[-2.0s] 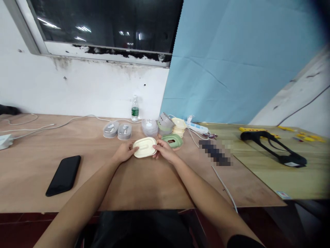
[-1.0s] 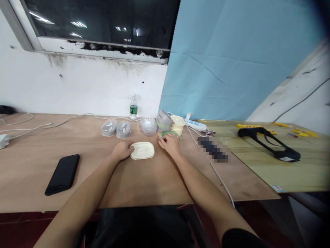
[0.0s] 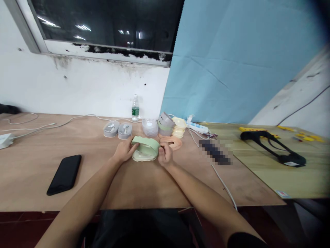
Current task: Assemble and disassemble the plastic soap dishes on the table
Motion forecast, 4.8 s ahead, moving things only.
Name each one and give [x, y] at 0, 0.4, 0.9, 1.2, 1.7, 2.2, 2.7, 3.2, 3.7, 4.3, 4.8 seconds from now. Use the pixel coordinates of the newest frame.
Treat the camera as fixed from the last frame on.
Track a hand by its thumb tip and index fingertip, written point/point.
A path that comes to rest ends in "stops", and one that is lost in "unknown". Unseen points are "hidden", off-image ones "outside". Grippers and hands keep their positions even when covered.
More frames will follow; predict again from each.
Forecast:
green slotted soap dish tray: [146, 145] [144, 143] [143, 143] [144, 147] [144, 149] [144, 149] [144, 151] stops
clear soap dish lid: [150, 125] [150, 125] [150, 125] [150, 125] [150, 125] [150, 125] [150, 125] [150, 125] [148, 126] [148, 125] [143, 142]
left hand: [137, 144]/[136, 137] [135, 140]/[133, 135] [133, 140]/[135, 139] [135, 141]/[137, 143] [137, 144]/[137, 145] [137, 145]/[135, 149] [137, 146]/[137, 144] [136, 148]/[138, 145] [136, 148]/[138, 146] [137, 147]/[137, 144] [135, 142]/[133, 132]
right hand: [160, 148]/[157, 147] [154, 149]/[157, 135] [150, 152]/[151, 137] [150, 154]/[151, 142] [151, 159]/[152, 145] [151, 159]/[151, 146] [151, 160]/[152, 148] [150, 150]/[151, 141] [151, 129]/[148, 127] [153, 132]/[155, 131] [155, 143]/[155, 139]

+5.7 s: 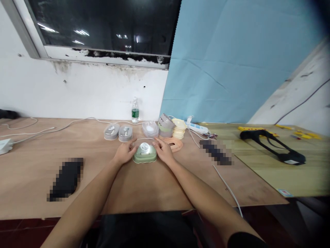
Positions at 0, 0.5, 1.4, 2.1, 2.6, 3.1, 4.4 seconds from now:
green slotted soap dish tray: [145, 154] [145, 155] [145, 154] [145, 153] [143, 149] [109, 128] [111, 128]
clear soap dish lid: [145, 147] [145, 150] [145, 150] [144, 149] [144, 146] [107, 126] [110, 125]
left hand: [137, 146]/[137, 139] [138, 147]/[138, 145] [139, 149]/[137, 147] [139, 150]/[139, 141] [139, 159]/[138, 138] [115, 135]/[96, 126] [113, 135]/[101, 126]
right hand: [154, 143]/[154, 138] [153, 145]/[151, 147] [153, 146]/[151, 145] [152, 145]/[152, 149] [153, 144]/[152, 145] [154, 144]/[153, 143] [152, 146]/[152, 146]

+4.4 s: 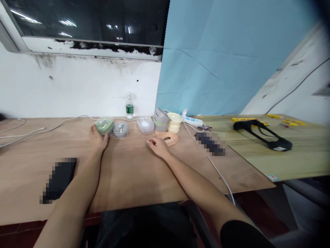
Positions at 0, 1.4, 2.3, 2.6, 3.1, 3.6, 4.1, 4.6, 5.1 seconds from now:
cream soap dish base: [175, 117] [175, 117] [175, 117] [175, 117] [175, 117] [175, 117] [177, 117] [154, 126] [143, 145]
left hand: [108, 133]/[94, 124] [107, 132]/[93, 124] [107, 132]/[101, 127] [108, 132]/[102, 127] [109, 133]/[102, 126] [108, 133]/[95, 127] [108, 133]/[94, 127] [129, 139]/[119, 126] [134, 145]/[132, 135]
right hand: [148, 141]/[147, 142] [174, 127]/[173, 128] [164, 131]/[164, 129] [166, 129]/[166, 127] [166, 131]/[167, 129] [176, 124]/[177, 121] [182, 123]/[183, 120] [164, 135]/[166, 132] [151, 145]/[154, 145]

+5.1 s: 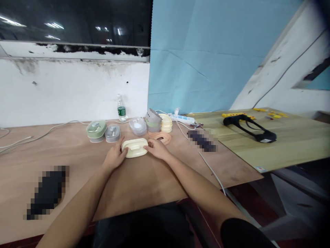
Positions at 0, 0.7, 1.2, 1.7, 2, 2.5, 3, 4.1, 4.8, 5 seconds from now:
cream soap dish base: [135, 147] [134, 154] [134, 159] [134, 159] hidden hidden hidden hidden hidden hidden
peach slotted soap dish tray: [161, 138] [159, 138] [131, 146] [131, 150] [133, 153] [135, 152] [138, 152] stops
clear soap dish lid: [138, 125] [138, 125] [138, 125] [138, 125] [138, 125] [138, 125] [138, 125] [134, 128] [136, 144] [138, 147]
left hand: [127, 148]/[125, 138] [125, 152]/[129, 146] [128, 148]/[124, 136] [123, 144]/[124, 140] [126, 148]/[125, 148] [126, 148]/[124, 145] [130, 151]/[130, 146] [128, 148]/[124, 138] [129, 148]/[124, 136] [130, 148]/[128, 142]
right hand: [144, 147]/[147, 146] [152, 143]/[155, 146] [150, 145]/[149, 145] [143, 147]/[148, 150] [143, 148]/[149, 153] [152, 134]/[154, 137] [156, 117]/[157, 114] [138, 137]/[139, 134] [144, 140]/[144, 135] [144, 140]/[144, 138]

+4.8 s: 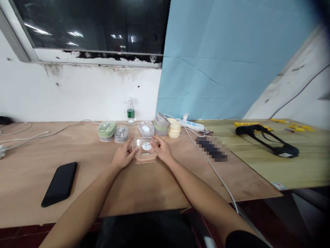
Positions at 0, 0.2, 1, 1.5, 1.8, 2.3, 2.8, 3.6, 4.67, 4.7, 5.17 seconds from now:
peach slotted soap dish tray: [145, 156] [145, 156] [146, 155] [141, 148] [123, 133] [120, 129] stops
clear soap dish lid: [144, 146] [146, 149] [146, 151] [142, 145] [124, 130] [120, 127] stops
cream soap dish base: [174, 123] [174, 123] [174, 123] [174, 123] [174, 123] [174, 123] [174, 123] [173, 123] [183, 119] [182, 119] [138, 149]
left hand: [137, 149]/[133, 138] [138, 150]/[136, 143] [137, 150]/[136, 145] [137, 158]/[132, 139] [127, 142]/[112, 131] [127, 136]/[104, 131] [128, 134]/[105, 131] [135, 139]/[131, 135] [131, 138]/[128, 135] [131, 138]/[128, 135] [133, 137]/[134, 136]
right hand: [151, 143]/[152, 138] [152, 143]/[152, 141] [151, 145]/[152, 149] [153, 141]/[152, 145] [150, 144]/[151, 147] [149, 146]/[150, 147] [153, 143]/[153, 144] [174, 131]/[177, 125] [177, 130]/[182, 130] [176, 130]/[181, 130] [147, 144]/[150, 148]

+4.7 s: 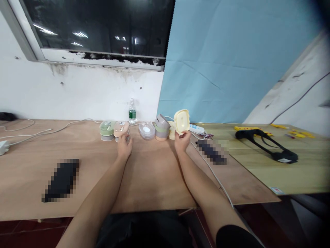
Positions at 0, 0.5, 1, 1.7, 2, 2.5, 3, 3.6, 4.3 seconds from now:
cream soap dish base: [182, 121] [138, 149] [143, 147] [146, 153] [146, 153] [146, 153] [146, 156] stops
grey slotted soap dish tray: [162, 121] [162, 121] [162, 121] [164, 121] [165, 121] [169, 119] [145, 143] [147, 146] [145, 151]
left hand: [132, 138]/[129, 135] [134, 137]/[135, 136] [135, 137]/[137, 142] [138, 148]/[139, 148] [138, 148]/[139, 147] [139, 147]/[139, 146] [131, 137]/[133, 133] [138, 141]/[139, 140] [137, 143]/[137, 142]
right hand: [176, 132]/[181, 132] [148, 145]/[150, 149] [149, 147]/[152, 150] unknown

